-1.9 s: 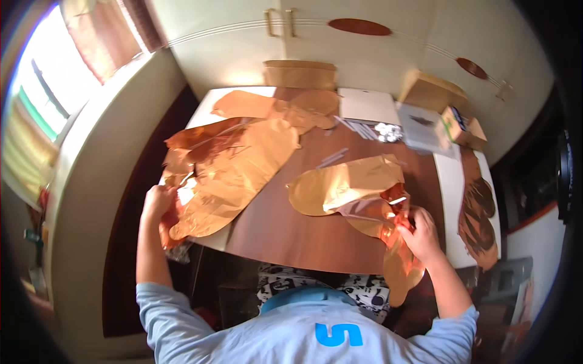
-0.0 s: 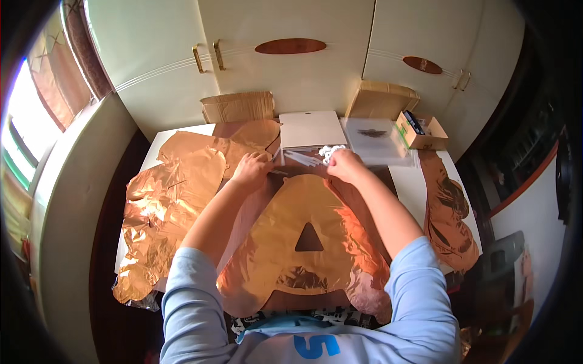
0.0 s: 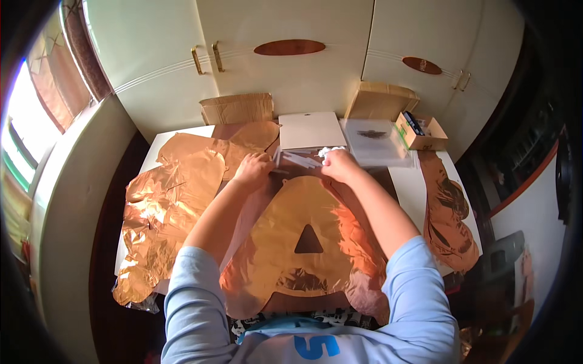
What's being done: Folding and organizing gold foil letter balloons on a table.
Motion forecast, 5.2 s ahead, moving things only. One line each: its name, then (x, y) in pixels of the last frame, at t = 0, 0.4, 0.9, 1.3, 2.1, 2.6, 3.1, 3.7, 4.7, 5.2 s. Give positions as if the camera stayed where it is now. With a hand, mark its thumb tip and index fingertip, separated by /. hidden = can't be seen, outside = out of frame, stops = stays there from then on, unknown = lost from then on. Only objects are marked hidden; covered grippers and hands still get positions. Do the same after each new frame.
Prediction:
gold foil letter balloon: (448, 211) (448, 211) (445, 221) (446, 212) (507, 215) (325, 239) (315, 247) stops
left hand: (266, 169)/(272, 169) (280, 166)/(288, 160) (326, 193)/(333, 185) (428, 207)/(428, 192) (421, 200)/(419, 178) unknown
right hand: (325, 170)/(328, 169) (320, 164)/(321, 164) (432, 190)/(440, 194) (448, 190)/(447, 194) (513, 212)/(510, 208) (302, 233)/(311, 233) (323, 243)/(332, 221) (330, 232)/(334, 207) (268, 162)/(268, 159) (269, 151)/(272, 152)

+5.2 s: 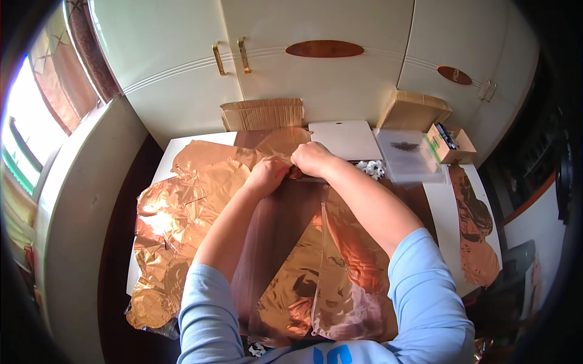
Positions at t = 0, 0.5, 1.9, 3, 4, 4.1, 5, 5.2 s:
gold foil letter balloon with red valve: (281, 155) (282, 157) (280, 151) (98, 112) (344, 119) (370, 109) (359, 273) (362, 272)
left hand: (285, 171)/(289, 166) (283, 159)/(275, 160) (266, 149)/(265, 152) (73, 88)/(81, 92) (311, 316)/(321, 302) (320, 309)/(332, 289) (324, 310)/(321, 277) (323, 312)/(321, 279)
right hand: (298, 163)/(301, 164) (298, 162)/(300, 162) (286, 173)/(290, 162) (268, 181)/(277, 169) (400, 89)/(393, 85) (435, 82)/(423, 76) (386, 327)/(388, 323) (383, 330)/(383, 327)

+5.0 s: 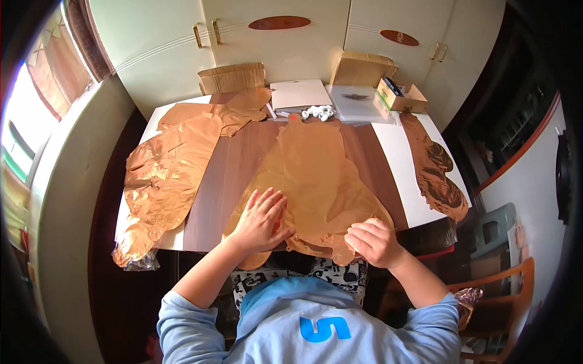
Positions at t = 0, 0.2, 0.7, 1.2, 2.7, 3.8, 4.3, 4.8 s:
gold foil letter balloon with red valve: (314, 187) (317, 186) (318, 187) (318, 187) (318, 194) (314, 197) (312, 199) (314, 206)
left hand: (290, 230)/(284, 197) (289, 232)/(284, 200) (286, 222)/(286, 195) (290, 218)/(289, 190) (312, 215)/(311, 181) (314, 208)/(307, 173) (308, 209)/(311, 180) (307, 212)/(310, 179)
right hand: (350, 242)/(350, 236) (347, 246)/(346, 240) (344, 246)/(342, 239) (347, 261)/(345, 244) (343, 174)/(349, 165) (321, 190)/(320, 163) unknown

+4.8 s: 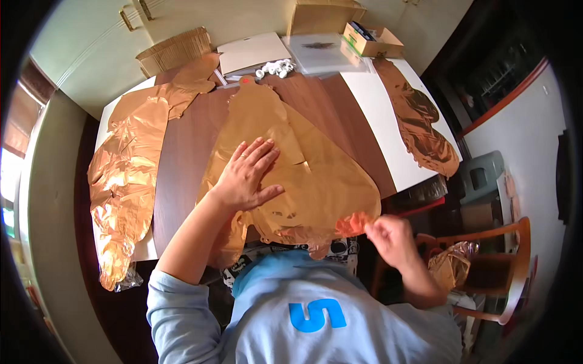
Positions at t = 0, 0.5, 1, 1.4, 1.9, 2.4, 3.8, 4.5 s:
gold foil letter balloon with red valve: (287, 177) (294, 181) (295, 180) (292, 169) (286, 165) (285, 166) (284, 165) (290, 165)
left hand: (279, 187)/(276, 149) (280, 187)/(276, 147) (282, 186)/(278, 146) (296, 203)/(306, 183) (295, 202)/(310, 172) (284, 202)/(311, 170) (290, 190)/(305, 166) (304, 201)/(317, 182)
right hand: (365, 226)/(369, 233) (345, 227)/(340, 230) (340, 221)/(343, 219) (341, 218)/(341, 217) (328, 230)/(328, 220) (338, 198)/(335, 188) (318, 210)/(317, 181) (333, 226)/(323, 204)

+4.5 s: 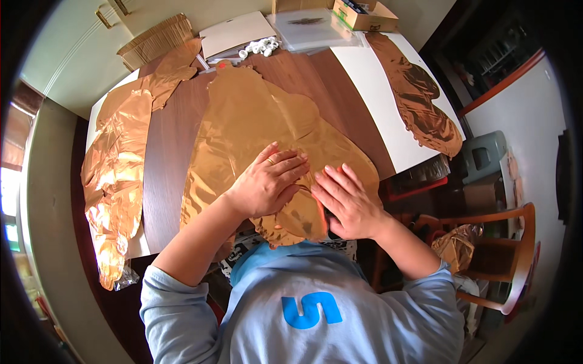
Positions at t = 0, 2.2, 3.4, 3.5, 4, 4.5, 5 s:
gold foil letter balloon: hidden (291, 135) (276, 142) (276, 141) (277, 144) hidden hidden
gold foil letter balloon with red valve: (269, 150) (214, 147) stops
right hand: (326, 211)/(314, 188) (299, 114)/(309, 111) (285, 134)/(273, 108) (285, 136)/(273, 107) (284, 134)/(275, 107) (284, 137)/(275, 109) (289, 127)/(282, 99)

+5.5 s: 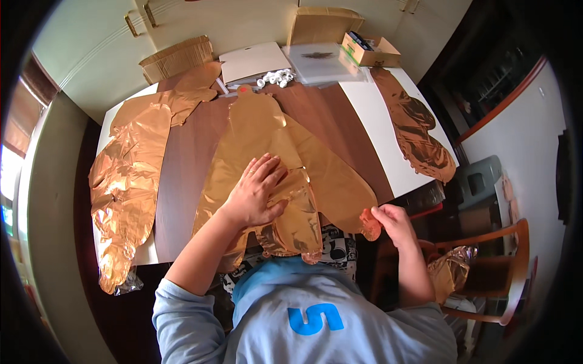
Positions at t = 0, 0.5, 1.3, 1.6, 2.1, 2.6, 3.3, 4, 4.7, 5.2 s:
gold foil letter A balloon: (273, 187) (252, 185) (261, 187) (264, 189) (260, 190) (260, 190) (260, 190) (260, 190) (243, 199) (265, 184)
left hand: (284, 203)/(284, 169) (272, 209)/(280, 165) (259, 202)/(264, 163) (258, 194)/(258, 166) (272, 185)/(274, 159) (273, 183)/(277, 159) (292, 151)/(288, 131) (296, 145)/(288, 122) (208, 266)/(214, 263) (290, 249)/(284, 239)
right hand: (374, 208)/(375, 218) (302, 210)/(302, 209) (289, 180)/(290, 146) (287, 181)/(289, 146) unknown

